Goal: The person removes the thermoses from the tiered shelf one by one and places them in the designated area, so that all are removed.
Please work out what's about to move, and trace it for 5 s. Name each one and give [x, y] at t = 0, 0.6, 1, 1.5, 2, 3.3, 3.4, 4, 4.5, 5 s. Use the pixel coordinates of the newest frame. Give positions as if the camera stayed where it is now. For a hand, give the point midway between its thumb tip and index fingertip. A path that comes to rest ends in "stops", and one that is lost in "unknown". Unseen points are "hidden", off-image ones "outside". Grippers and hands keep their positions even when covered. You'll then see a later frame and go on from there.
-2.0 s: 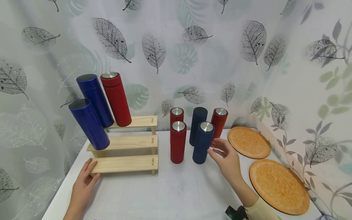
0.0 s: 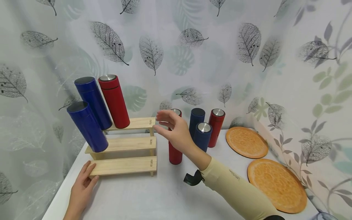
red thermos with silver lid: [115, 102] [115, 102] [115, 102] [115, 102] [115, 102] [115, 103] [115, 104] [119, 108] [127, 118] [149, 124]
right hand: [157, 120] [140, 110] [132, 104] [124, 98] [120, 100] [117, 102] [117, 103] [121, 108] [130, 120] [151, 126]

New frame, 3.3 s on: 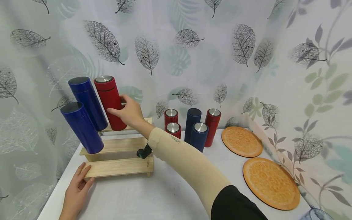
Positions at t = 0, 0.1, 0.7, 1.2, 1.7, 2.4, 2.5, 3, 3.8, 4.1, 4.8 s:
red thermos with silver lid: [111, 103] [111, 104] [115, 108] [124, 119] [146, 125] [177, 127] [182, 126] [208, 122] [226, 125] [225, 127] [219, 138]
right hand: [113, 103] [113, 104] [117, 109] [126, 120] [148, 126] [178, 128] [184, 127] [209, 123] [228, 124] [227, 127] [223, 137]

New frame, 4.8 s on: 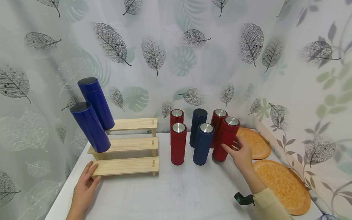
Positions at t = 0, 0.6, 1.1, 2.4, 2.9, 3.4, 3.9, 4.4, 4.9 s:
right hand: [229, 138] [227, 140] [228, 143] [203, 130] [181, 121] [160, 121] [142, 123] [126, 124] [120, 125]

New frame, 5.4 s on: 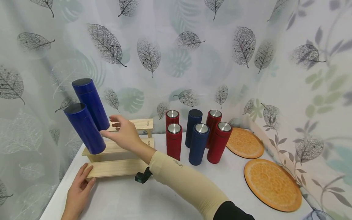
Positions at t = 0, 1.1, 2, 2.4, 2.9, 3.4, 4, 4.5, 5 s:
glossy blue thermos: [85, 128] [85, 129] [86, 130] [97, 131] [132, 138] [160, 145] [170, 156] [173, 162] [174, 162]
right hand: [105, 124] [90, 129] [92, 131] [102, 132] [135, 140] [164, 147] [174, 157] [177, 164] [179, 166]

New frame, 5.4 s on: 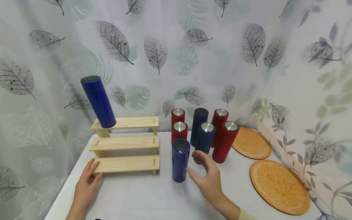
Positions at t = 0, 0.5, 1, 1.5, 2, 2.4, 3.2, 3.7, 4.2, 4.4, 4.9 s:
glossy blue thermos: [99, 102] [99, 102] [99, 102] [99, 102] [99, 102] [98, 103] [103, 103] [105, 101] [115, 103] [120, 106] [137, 109]
right hand: [191, 160] [177, 135] [142, 105] [112, 91] [106, 90] [102, 97] [103, 101] [106, 99] [115, 102] [121, 103] [138, 106]

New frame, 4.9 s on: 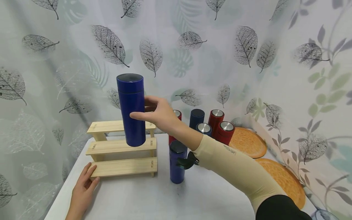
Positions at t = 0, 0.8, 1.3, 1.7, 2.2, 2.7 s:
glossy blue thermos: [133, 110] [166, 102] [184, 104] [198, 110] [211, 129] [211, 148]
right hand: [134, 108] [167, 99] [186, 100] [200, 107] [214, 127] [213, 146]

